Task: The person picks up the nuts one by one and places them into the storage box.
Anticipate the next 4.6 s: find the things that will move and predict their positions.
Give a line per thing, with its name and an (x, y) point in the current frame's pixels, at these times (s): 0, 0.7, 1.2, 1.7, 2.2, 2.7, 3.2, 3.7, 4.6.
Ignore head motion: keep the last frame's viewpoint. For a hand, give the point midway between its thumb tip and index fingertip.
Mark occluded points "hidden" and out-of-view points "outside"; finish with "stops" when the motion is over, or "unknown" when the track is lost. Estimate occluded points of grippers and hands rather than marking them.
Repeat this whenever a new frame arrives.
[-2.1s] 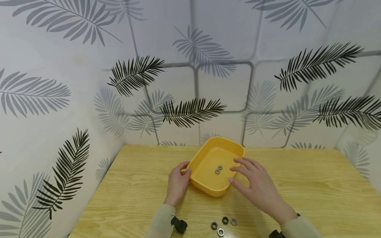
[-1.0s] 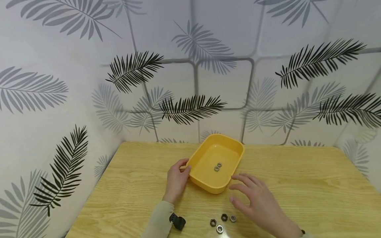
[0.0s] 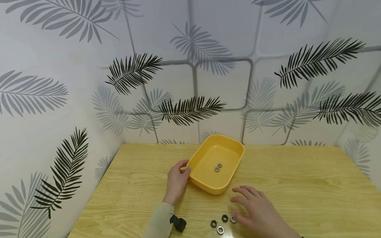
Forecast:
silver hex nut: (233, 220) (233, 220) (233, 220) (233, 219) (234, 219) (236, 219) (240, 216) (241, 212) (245, 195)
right hand: (229, 200) (228, 207) (228, 210) (229, 212) (230, 213) (232, 212) (236, 210) (239, 205) (242, 190)

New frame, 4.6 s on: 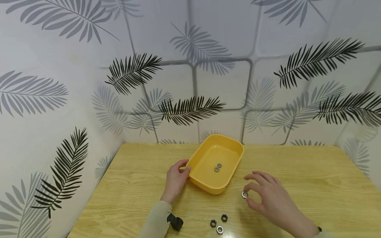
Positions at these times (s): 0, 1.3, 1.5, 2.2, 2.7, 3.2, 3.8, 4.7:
silver hex nut: (245, 194) (246, 170) (246, 169) (243, 161) (240, 157) (236, 154) (230, 151) (219, 153)
right hand: (242, 190) (244, 168) (243, 166) (241, 159) (237, 155) (234, 152) (227, 149) (218, 150)

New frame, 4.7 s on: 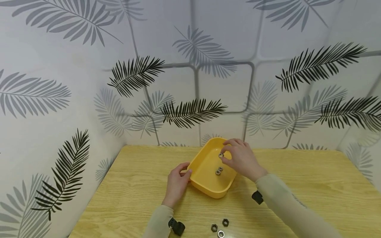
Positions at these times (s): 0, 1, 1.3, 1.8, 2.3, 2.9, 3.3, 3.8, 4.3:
silver hex nut: (221, 155) (214, 160) (213, 162) (212, 165) (212, 168) (211, 172) stops
right hand: (220, 153) (213, 157) (212, 159) (211, 162) (210, 163) (214, 163) (216, 163) (218, 166) (217, 175)

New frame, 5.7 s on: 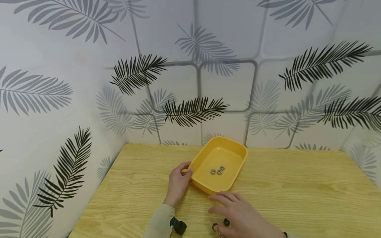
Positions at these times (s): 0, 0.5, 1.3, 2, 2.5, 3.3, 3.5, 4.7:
right hand: (210, 212) (212, 215) (214, 218) (215, 220) (215, 220) (212, 227) (211, 228) (216, 228)

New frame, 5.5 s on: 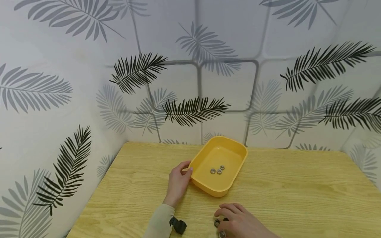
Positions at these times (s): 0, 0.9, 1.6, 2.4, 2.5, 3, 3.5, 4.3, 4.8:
silver hex nut: (223, 233) (226, 226) (229, 210) (231, 194) (232, 191) (232, 182) (230, 176) (228, 167) (226, 164)
right hand: (216, 229) (222, 220) (226, 205) (229, 190) (229, 188) (230, 179) (227, 173) (225, 165) (224, 162)

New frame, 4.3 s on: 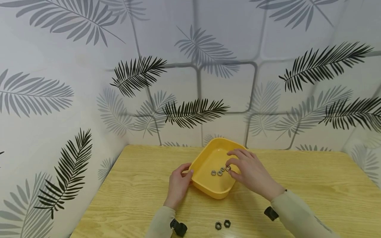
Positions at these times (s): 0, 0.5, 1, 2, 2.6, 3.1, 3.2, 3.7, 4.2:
silver hex nut: (228, 168) (226, 165) (225, 163) (221, 162) (219, 163) (212, 165) stops
right hand: (225, 166) (224, 163) (223, 161) (219, 159) (217, 160) (216, 160) (216, 161) (217, 163) (219, 168)

